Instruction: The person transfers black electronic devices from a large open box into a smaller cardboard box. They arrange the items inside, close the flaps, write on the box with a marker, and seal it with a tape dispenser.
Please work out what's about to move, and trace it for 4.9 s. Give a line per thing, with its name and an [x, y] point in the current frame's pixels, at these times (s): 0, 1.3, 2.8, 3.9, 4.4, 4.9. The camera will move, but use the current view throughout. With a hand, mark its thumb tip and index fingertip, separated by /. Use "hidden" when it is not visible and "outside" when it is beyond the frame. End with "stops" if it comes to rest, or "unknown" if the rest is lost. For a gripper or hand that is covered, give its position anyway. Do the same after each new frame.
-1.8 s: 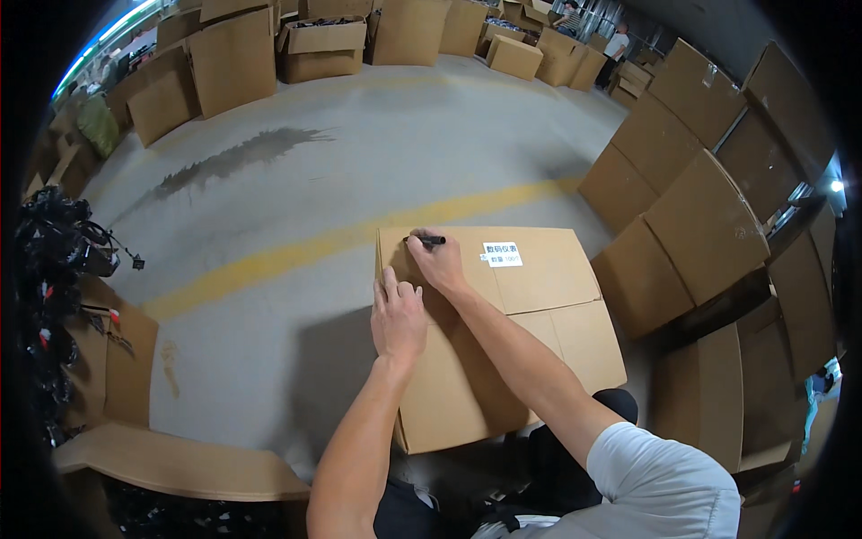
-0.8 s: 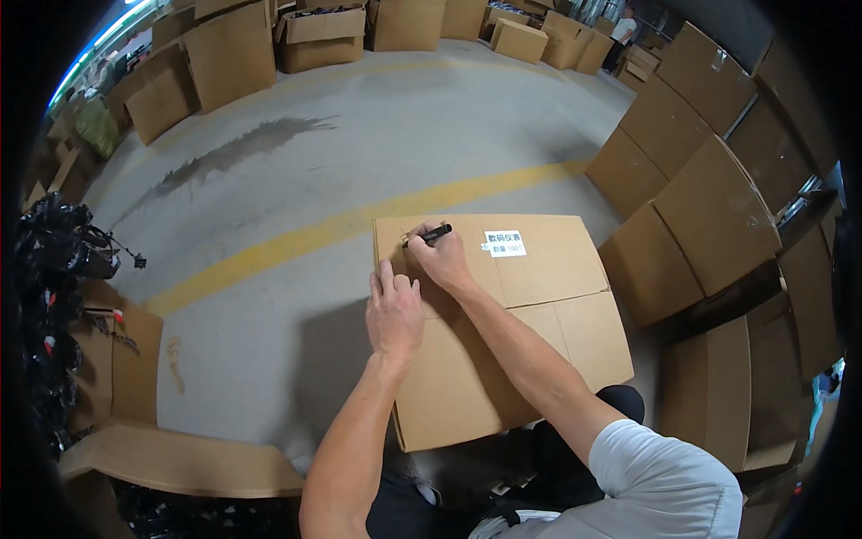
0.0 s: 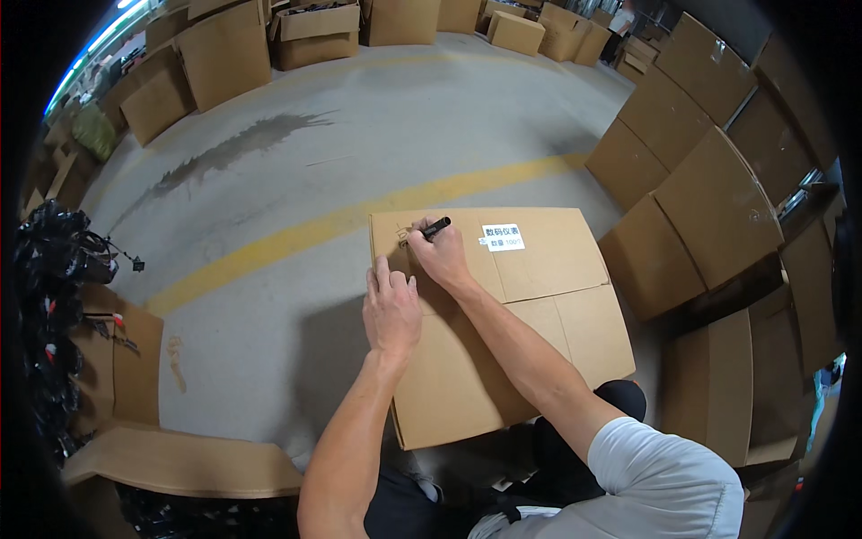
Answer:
black marker: [430, 230] [442, 225] [453, 220] [436, 261] [421, 278] [443, 266]
left hand: [413, 281]/[399, 282] [412, 282]/[396, 280] [411, 283]/[396, 280] [396, 283]/[384, 284] [375, 283]/[367, 294] [376, 284]/[366, 294]
right hand: [417, 233]/[418, 236] [427, 224]/[429, 230] [439, 220]/[442, 227] [417, 265]/[418, 264] [413, 276]/[416, 272] [430, 264]/[432, 261]

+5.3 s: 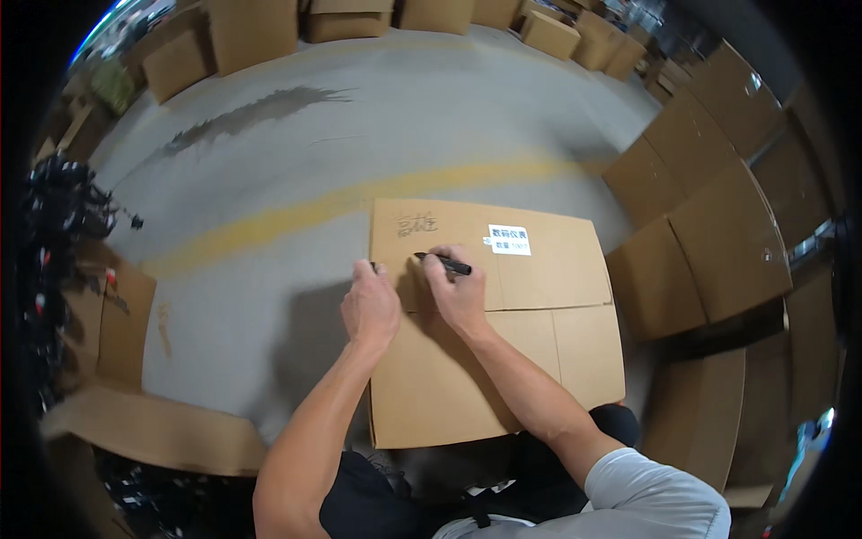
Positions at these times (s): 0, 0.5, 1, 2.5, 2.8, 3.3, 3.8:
black marker: [446, 263] [437, 270] [454, 265] [427, 278] [425, 278] [545, 255] [544, 251]
right hand: [431, 259]/[432, 257] [426, 268]/[426, 268] [438, 261]/[438, 262] [416, 274]/[422, 275] [415, 274]/[421, 275] [533, 245]/[526, 249] [537, 238]/[530, 239]

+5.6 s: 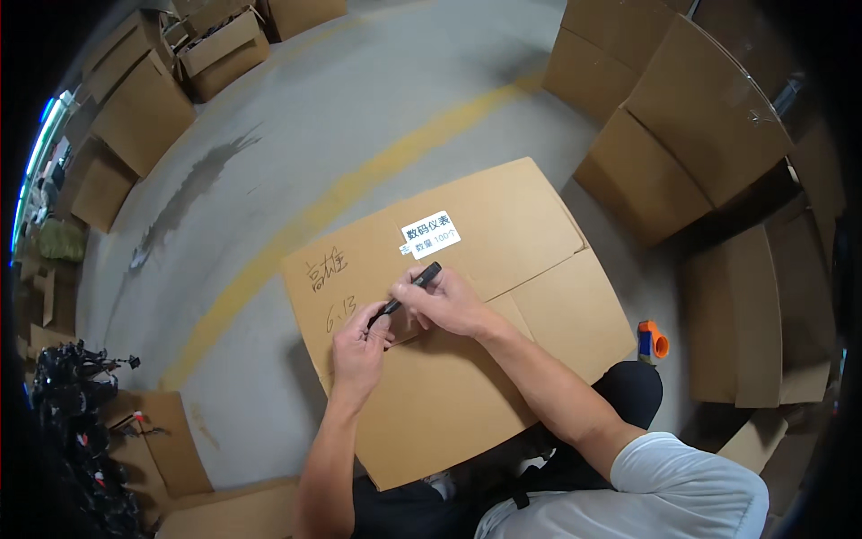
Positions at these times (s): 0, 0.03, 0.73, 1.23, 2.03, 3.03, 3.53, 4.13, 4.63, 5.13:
black marker: [407, 292] [406, 293] [365, 328] [461, 452] [625, 375] [612, 391] hidden hidden hidden hidden
orange and blue tape dispenser: [652, 341] [652, 341] [652, 341] [652, 341] [652, 341] [650, 341] [662, 241] [461, 322] [441, 356] [433, 381]
left hand: [389, 318]/[388, 305] [388, 317]/[388, 305] [327, 309]/[352, 311] [427, 445]/[456, 454] [603, 392]/[610, 354] [421, 331]/[391, 297] [434, 325]/[397, 294] [389, 267]/[421, 274] [395, 323]/[404, 324] [392, 366]/[388, 357]
right hand: [396, 290]/[405, 299] [398, 286]/[405, 296] [381, 347]/[390, 342] [494, 463]/[491, 483] [640, 405]/[638, 398] [638, 357]/[649, 348] [685, 241]/[664, 239] [470, 357]/[468, 324] [465, 398]/[464, 359] [456, 421]/[465, 382]

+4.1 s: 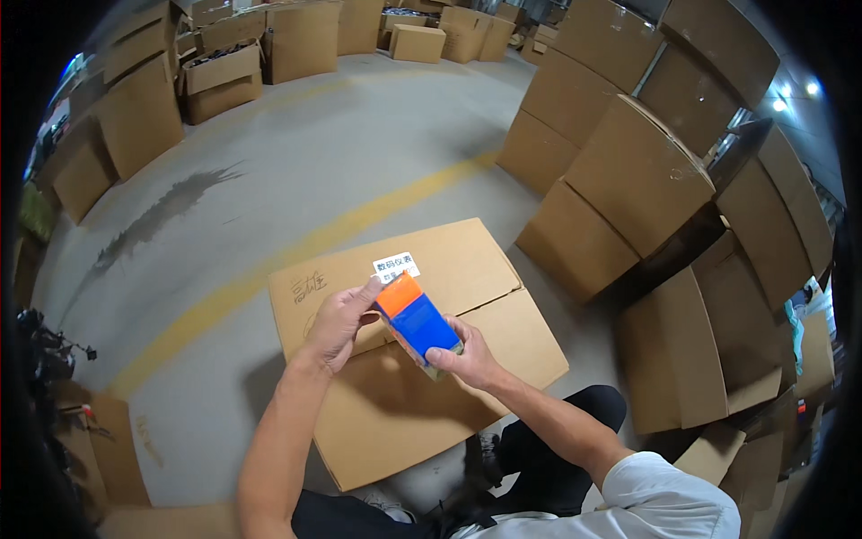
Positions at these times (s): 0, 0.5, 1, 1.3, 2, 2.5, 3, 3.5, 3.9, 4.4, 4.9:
orange and blue tape dispenser: [420, 323] [405, 340] [402, 362] [396, 355] [417, 267] [422, 284] [438, 364] [526, 497] [475, 469] [490, 514] [438, 514]
left hand: [368, 278]/[389, 291] [369, 321]/[374, 325] [360, 362]/[357, 357] [349, 335]/[352, 337] [346, 244]/[339, 246] [346, 245]/[331, 253] [393, 390]/[355, 349] [448, 438]/[427, 387] [454, 436]/[483, 420] [374, 474]/[397, 448] [355, 468]/[365, 462]
right hand: [426, 353]/[423, 334] [422, 388]/[420, 362] [414, 412]/[420, 381] [416, 405]/[423, 375] [408, 273]/[405, 298] [404, 277]/[396, 299] [440, 333]/[418, 351] [521, 499]/[514, 492] [461, 437]/[454, 453] [510, 506]/[488, 477] [466, 488]/[457, 456]

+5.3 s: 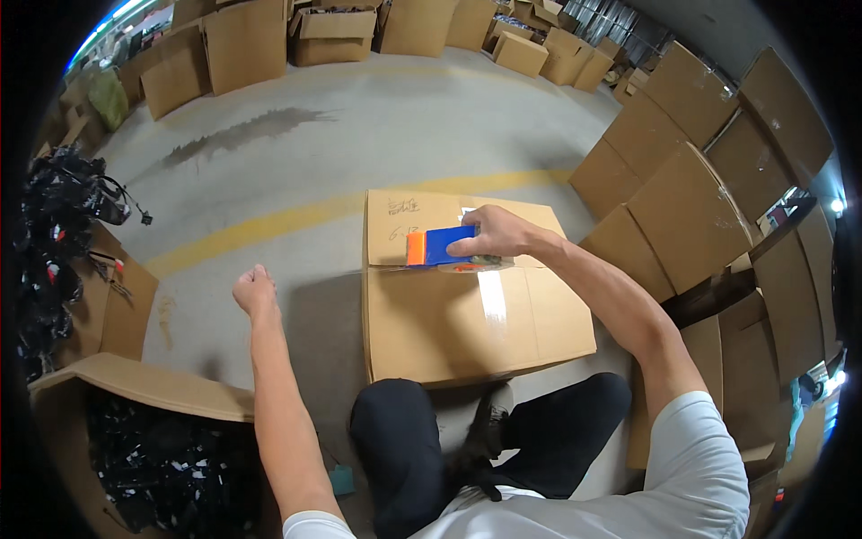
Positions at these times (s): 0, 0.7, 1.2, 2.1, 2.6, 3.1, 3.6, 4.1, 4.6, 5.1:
orange and blue tape dispenser: [451, 248] [448, 254] [652, 255] [615, 304] [602, 296] [587, 242] [580, 255] [621, 389] [619, 410] [571, 408]
left hand: [257, 265]/[266, 273] [350, 285]/[373, 296] [408, 222]/[393, 211] [581, 274]/[572, 269] [543, 274]/[544, 278] [498, 176]/[493, 178] [500, 209]/[493, 196] [448, 308]/[442, 273] [489, 346]/[479, 311] [464, 367]/[485, 362]
right hand: [455, 251]/[468, 238] [432, 260]/[453, 259] [640, 262]/[648, 256] [606, 313]/[603, 324] [586, 316]/[586, 315] [577, 255]/[572, 261] [565, 258]/[565, 257] [599, 391]/[593, 380] [601, 396]/[604, 397] [562, 417]/[547, 376]

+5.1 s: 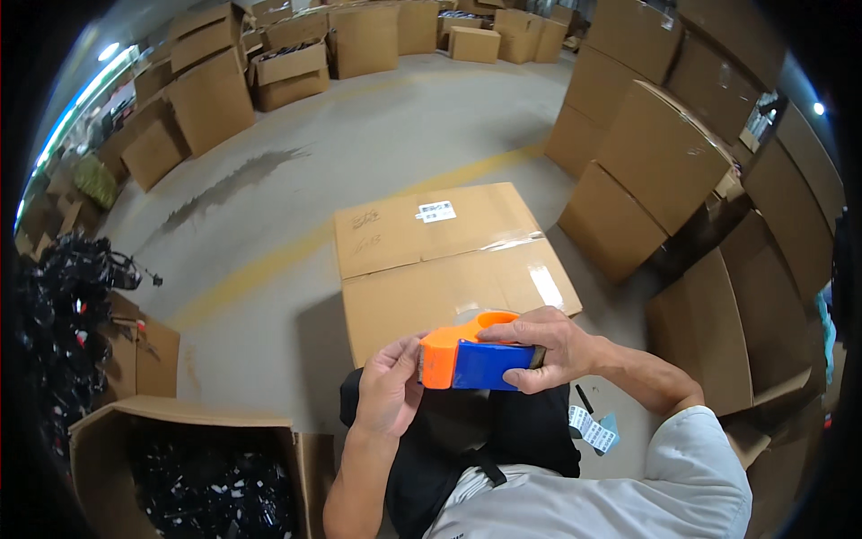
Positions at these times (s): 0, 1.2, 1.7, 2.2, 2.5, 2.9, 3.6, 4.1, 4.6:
cardboard box with white label: [451, 269] [451, 269] [451, 269] [451, 269] [449, 275] [443, 274] [455, 258] [466, 247] [468, 277]
orange and blue tape dispenser: [478, 354] [420, 194] [554, 187] [601, 327] [578, 465] [563, 480] [563, 480] [563, 480] hidden
left hand: [408, 339]/[431, 333] [315, 268]/[323, 271] [257, 325]/[256, 329] [341, 298]/[333, 300] [347, 293]/[339, 290] [337, 293]/[332, 294] [412, 305]/[413, 303] [393, 303]/[399, 305] [430, 313]/[448, 319]
right hand: [514, 373]/[484, 334] [415, 196]/[418, 194] [551, 197]/[558, 191] [594, 339]/[597, 336] [565, 472]/[580, 469] [562, 376]/[562, 376] [571, 249]/[556, 257] [520, 310]/[508, 319] [526, 321]/[518, 323]

